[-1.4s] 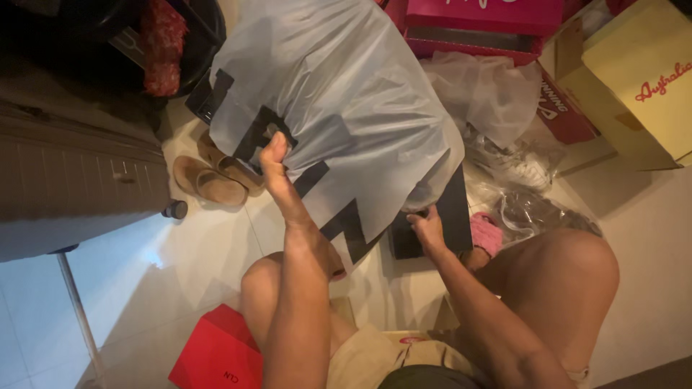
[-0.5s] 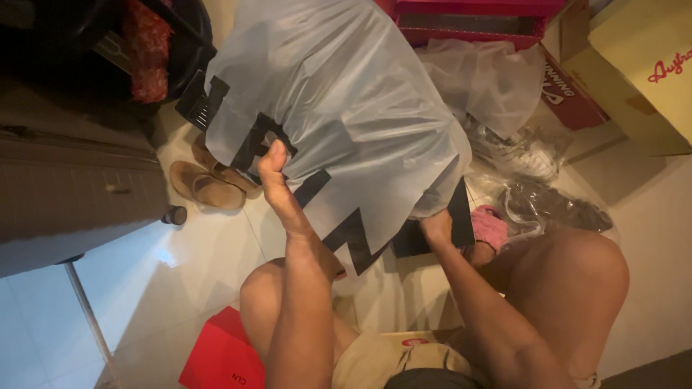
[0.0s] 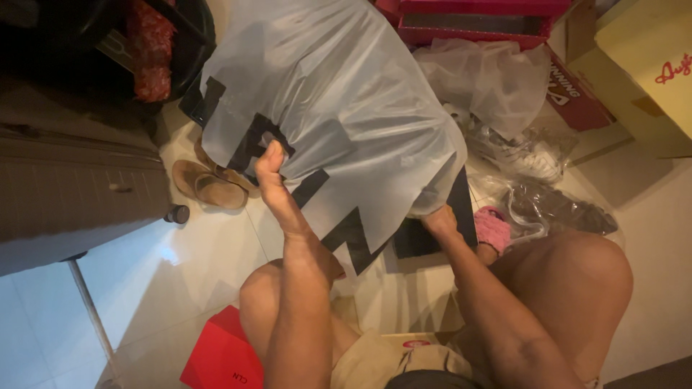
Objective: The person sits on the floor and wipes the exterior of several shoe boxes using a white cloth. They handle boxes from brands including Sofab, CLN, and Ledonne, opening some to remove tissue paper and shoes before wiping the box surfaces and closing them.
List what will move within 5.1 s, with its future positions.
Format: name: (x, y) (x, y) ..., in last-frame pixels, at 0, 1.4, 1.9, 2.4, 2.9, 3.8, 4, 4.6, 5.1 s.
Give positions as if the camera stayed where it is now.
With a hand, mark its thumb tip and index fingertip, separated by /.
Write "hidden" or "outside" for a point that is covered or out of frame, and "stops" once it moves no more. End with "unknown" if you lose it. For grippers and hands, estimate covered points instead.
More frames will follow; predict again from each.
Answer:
grey plastic bag with black lettering: (333, 128) (361, 101) (350, 84) (345, 89) (351, 98) (376, 108) (380, 107) (390, 116) (413, 138)
black shoe box: (435, 225) (440, 223) (431, 219) (442, 225) (442, 214) (483, 198) (484, 196) (474, 205) (475, 217)
left hand: (272, 160)/(278, 146) (300, 132)/(310, 118) (301, 110)/(316, 98) (297, 115)/(313, 102) (299, 122)/(311, 116) (327, 122)/(334, 113) (332, 121)/(338, 112) (345, 123)/(352, 115) (382, 143)/(393, 136)
right hand: (416, 204)/(429, 200) (418, 208)/(425, 202) (417, 145)/(427, 117) (416, 140)/(422, 115) (449, 146)/(465, 116) (445, 223)/(447, 194) (435, 227)/(433, 205) (415, 221)/(412, 206) (401, 239)/(400, 214)

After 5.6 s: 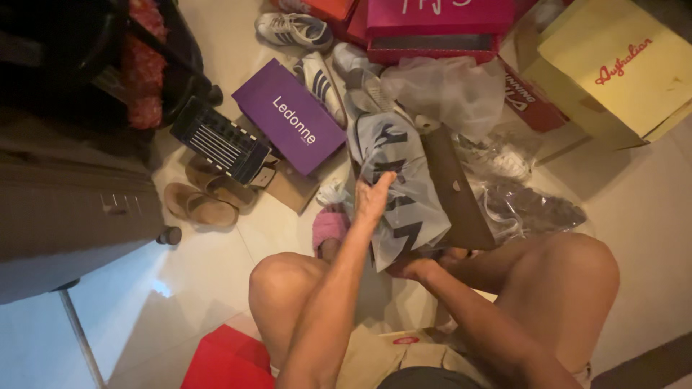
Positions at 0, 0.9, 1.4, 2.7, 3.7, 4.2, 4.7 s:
grey plastic bag with black lettering: (398, 184) (395, 191) (392, 196) (388, 196) (386, 182) hidden hidden
black shoe box: (446, 205) (423, 197) (405, 200) (396, 198) (397, 197) (390, 196) (400, 192)
left hand: (391, 174)/(383, 171) (389, 192)/(377, 176) (370, 202)/(372, 201) (398, 213)/(361, 199) (360, 182)/(364, 178) (393, 235)/(394, 214) (379, 231)/(374, 216)
right hand: (383, 268)/(379, 255) (424, 212)/(422, 177) (426, 211)/(424, 183) (428, 194)/(429, 171) (421, 197)/(417, 179) (419, 196)/(417, 176) (423, 193)/(417, 165)

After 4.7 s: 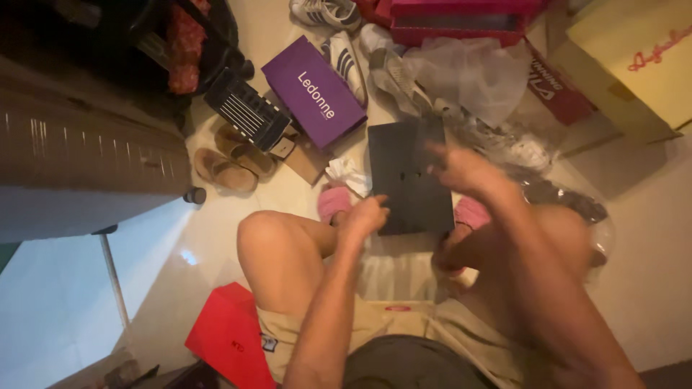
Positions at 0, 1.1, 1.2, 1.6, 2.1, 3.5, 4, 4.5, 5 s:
crumpled white cloth: (348, 175) (348, 175) (357, 167) (361, 176) (357, 131) (305, 175) (241, 253) (213, 268) (213, 301)
red CLN shoe box: (230, 337) (230, 337) (230, 337) (230, 337) (230, 337) (230, 337) (230, 337) (230, 337) (259, 319)
left hand: (389, 209)/(386, 195) (355, 191)/(356, 169) (357, 192)/(360, 171) (355, 192)/(354, 183) (352, 164)/(343, 159) (345, 145)/(333, 128) (281, 246)/(267, 230) (277, 364)/(280, 363) (296, 342)/(301, 340)
right hand: (433, 172)/(431, 144) (394, 164)/(390, 142) (395, 162)/(388, 141) (395, 155)/(388, 136) (360, 156)/(355, 140) (343, 184)/(335, 156) (289, 200)/(284, 186) (267, 211)/(262, 198) (261, 250)/(266, 242)

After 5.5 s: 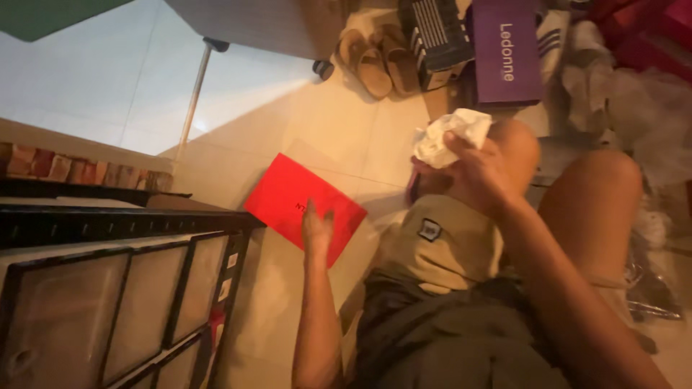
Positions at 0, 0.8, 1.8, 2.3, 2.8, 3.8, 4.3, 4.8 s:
crumpled white cloth: (451, 136) (582, 108) (586, 135) (572, 157) (571, 150) (538, 45) (522, 45) (520, 45)
red CLN shoe box: (305, 209) (300, 180) stops
left hand: (333, 206)/(308, 193) (555, 121)/(574, 104) (571, 149)/(578, 134) (567, 157)/(563, 153) (560, 156)/(561, 145) (541, 51)/(534, 41) (521, 56)/(513, 48) (518, 58)/(511, 49)
right hand: (449, 134)/(437, 129) (570, 142)/(547, 141) (549, 76)/(553, 58) (537, 67)/(543, 37) (533, 75)/(533, 58) (597, 113)/(612, 90) (625, 133)/(631, 125) outside

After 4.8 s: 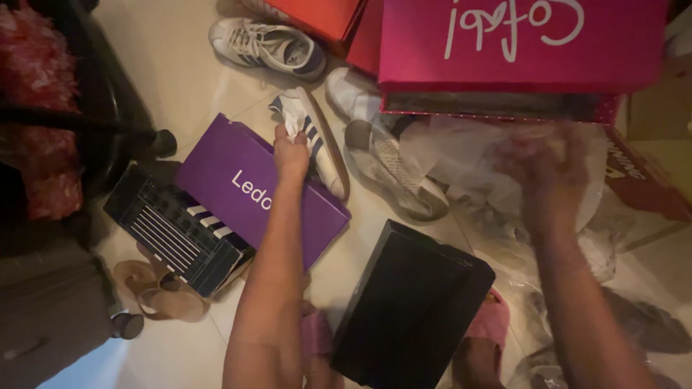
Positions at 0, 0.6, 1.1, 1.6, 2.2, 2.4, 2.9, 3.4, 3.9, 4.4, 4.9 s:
crumpled white cloth: (292, 113) (333, 79) (371, 40) (311, 152) (356, 348) (366, 334) (345, 318) (329, 333) (322, 333) (301, 309) (340, 350)
pink Sofab shoe box: (497, 105) (497, 105) (497, 105) (479, 177) (445, 303) (451, 282) (441, 268) (417, 257) (416, 267) (436, 345) (436, 345)
pink Sofab box lid: (519, 38) (519, 38) (510, 47) (474, 110) (405, 284) (410, 272) (405, 247) (366, 251) (348, 246) (311, 228) (297, 276)
left hand: (303, 131)/(289, 122) (339, 98)/(321, 74) (399, 56)/(371, 30) (344, 165)/(323, 133) (376, 355)/(365, 332) (384, 340)/(373, 322) (355, 312)/(363, 305) (332, 321)/(338, 317) (325, 308)/(327, 312) (288, 304)/(307, 286) (363, 357)/(360, 337)
right hand: (534, 150)/(565, 116) (576, 118)/(621, 93) (573, 112)/(580, 100) (573, 165)/(581, 133) (501, 254)/(529, 225) (440, 313)/(465, 292) (432, 333)/(454, 293) (434, 317)/(446, 289) (438, 333)/(445, 300) outside/(470, 361) (541, 339)/(539, 322)

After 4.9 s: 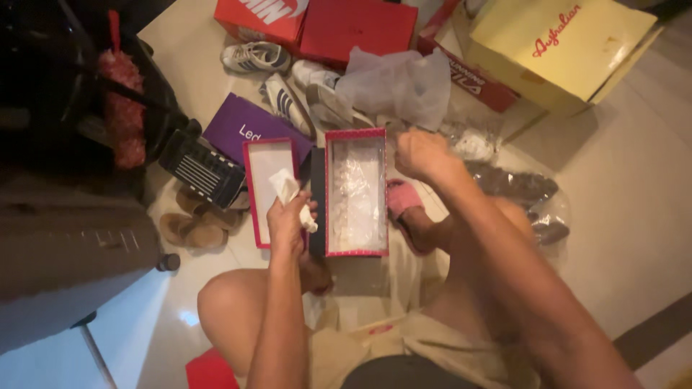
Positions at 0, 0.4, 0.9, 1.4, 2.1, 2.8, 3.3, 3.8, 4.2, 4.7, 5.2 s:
crumpled white cloth: (290, 194) (313, 130) (405, 96) (407, 117) (411, 127) (364, 82) (345, 93) (353, 95) (433, 111) (443, 127) (400, 98)
translucent white wrapping tissue: (395, 86) (395, 86) (392, 83) (393, 89) (388, 95) (395, 83) (390, 89) (396, 94) (386, 71) (379, 95) (386, 77)
left hand: (304, 196)/(303, 189) (323, 135)/(324, 130) (398, 107)/(384, 74) (393, 119)/(396, 114) (398, 127)/(396, 126) (368, 86)/(367, 84) (353, 96)/(353, 94) (358, 97)/(359, 91) (425, 118)/(433, 106) (429, 123)/(426, 117) (388, 110)/(391, 86)
right hand: (405, 154)/(408, 152) (370, 168)/(368, 150) (370, 135)/(376, 112) (372, 129)/(378, 109) (371, 132)/(374, 109) (366, 135)/(371, 113) (360, 138)/(365, 118) (361, 144)/(363, 124) (367, 141)/(372, 120) (364, 140)/(371, 128) (364, 134)/(369, 123)

